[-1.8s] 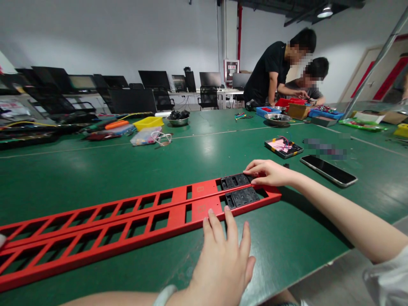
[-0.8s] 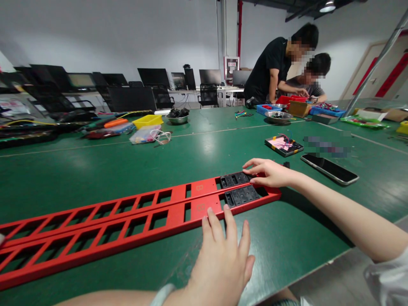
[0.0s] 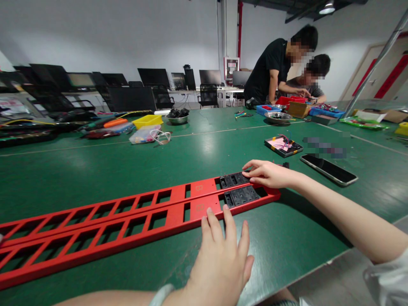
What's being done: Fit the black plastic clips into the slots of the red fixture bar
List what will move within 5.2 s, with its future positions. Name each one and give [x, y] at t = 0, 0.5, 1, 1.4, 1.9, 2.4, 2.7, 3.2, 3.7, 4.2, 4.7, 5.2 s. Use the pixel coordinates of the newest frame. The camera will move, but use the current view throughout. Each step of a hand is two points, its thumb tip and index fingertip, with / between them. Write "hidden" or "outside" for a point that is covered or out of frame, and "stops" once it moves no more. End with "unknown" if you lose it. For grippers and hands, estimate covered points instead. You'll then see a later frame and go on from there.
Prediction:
bunch of black plastic clips: [240, 178] [240, 178] [239, 175] [257, 156] [261, 157] stops
bunch of black plastic clips: [227, 181] [227, 181] [227, 181] [227, 181] [226, 181] [251, 150] [249, 160] stops
bunch of black plastic clips: [249, 194] [249, 194] [249, 194] [249, 194] [249, 194] [249, 194] [249, 194] [247, 195] [244, 195] [242, 196] [247, 194] [261, 179]
right hand: [252, 182]/[243, 180] [239, 180]/[241, 173] [236, 172]/[238, 179] [254, 154]/[258, 156] [222, 180]/[224, 177] [251, 147]/[248, 149] [245, 155]/[250, 154] [229, 201]/[241, 195] [232, 196]/[240, 195] [233, 196]/[240, 196] [240, 181]/[243, 182] [253, 155]/[255, 148]

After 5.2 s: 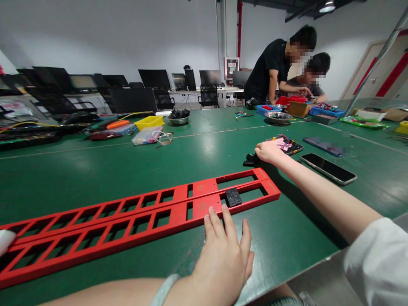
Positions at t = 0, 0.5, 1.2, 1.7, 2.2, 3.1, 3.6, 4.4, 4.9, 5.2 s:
bunch of black plastic clips: [261, 179] [274, 165] hidden hidden hidden hidden hidden hidden hidden hidden
bunch of black plastic clips: [233, 198] [230, 194] [266, 149] hidden hidden hidden hidden hidden hidden hidden
black plastic clip: hidden hidden hidden hidden hidden [261, 156] [239, 174] [231, 197] stops
right hand: [253, 154]/[255, 148] [227, 201]/[232, 193] [261, 149]/[259, 145] [265, 148]/[266, 150] [270, 154]/[268, 155] [258, 161]/[254, 152] [241, 186]/[233, 172] [233, 209]/[224, 190] [232, 212]/[223, 192] [231, 213]/[223, 192]

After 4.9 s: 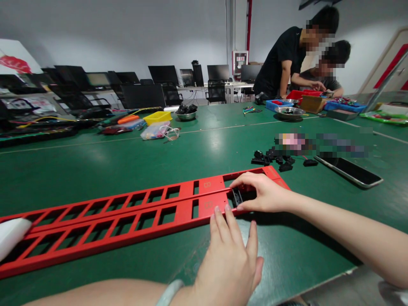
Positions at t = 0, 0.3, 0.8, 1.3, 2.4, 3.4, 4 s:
right hand: [239, 212]/[230, 190] [238, 213]/[230, 190] [238, 214]/[230, 192] [237, 212]/[231, 191] [236, 216]/[231, 193] [232, 166]/[247, 186] [232, 167]/[248, 187]

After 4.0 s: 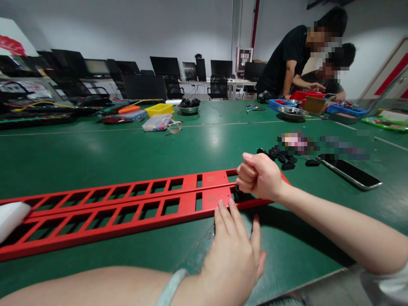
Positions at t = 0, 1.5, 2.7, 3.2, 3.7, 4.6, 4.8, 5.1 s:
black plastic clip: hidden hidden hidden hidden hidden [265, 150] [262, 152] [250, 170]
right hand: [240, 160]/[255, 181] [279, 147]/[283, 150] [272, 155]/[266, 151] [274, 157]/[269, 147] [274, 153]/[269, 143] [265, 155]/[261, 142] [261, 159]/[257, 145] [252, 179]/[243, 163]

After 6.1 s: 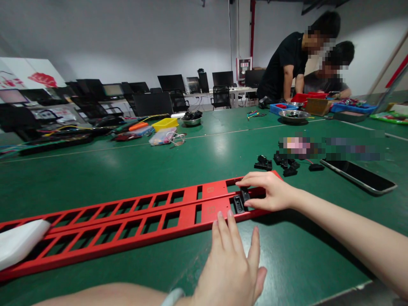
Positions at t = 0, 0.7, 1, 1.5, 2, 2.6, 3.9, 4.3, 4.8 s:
right hand: [248, 208]/[235, 186] [250, 214]/[236, 192] [250, 215]/[236, 196] [251, 213]/[236, 197] [250, 215]/[247, 208] unknown

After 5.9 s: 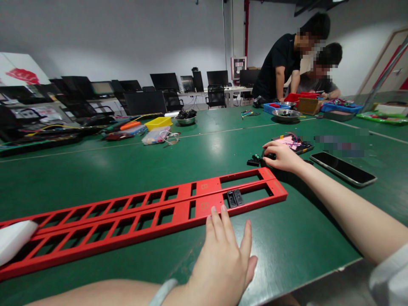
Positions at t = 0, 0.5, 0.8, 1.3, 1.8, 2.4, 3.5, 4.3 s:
black plastic clip: [265, 158] [246, 172] [243, 193] [246, 193] [245, 193] [280, 153] hidden hidden
black plastic clip: hidden hidden hidden hidden hidden hidden [252, 169] [245, 195]
right hand: [266, 159]/[265, 159] [251, 180]/[248, 172] [250, 200]/[241, 186] [252, 203]/[242, 188] [253, 204]/[241, 189] [281, 155]/[275, 150] [256, 177]/[246, 162] [250, 207]/[236, 191]

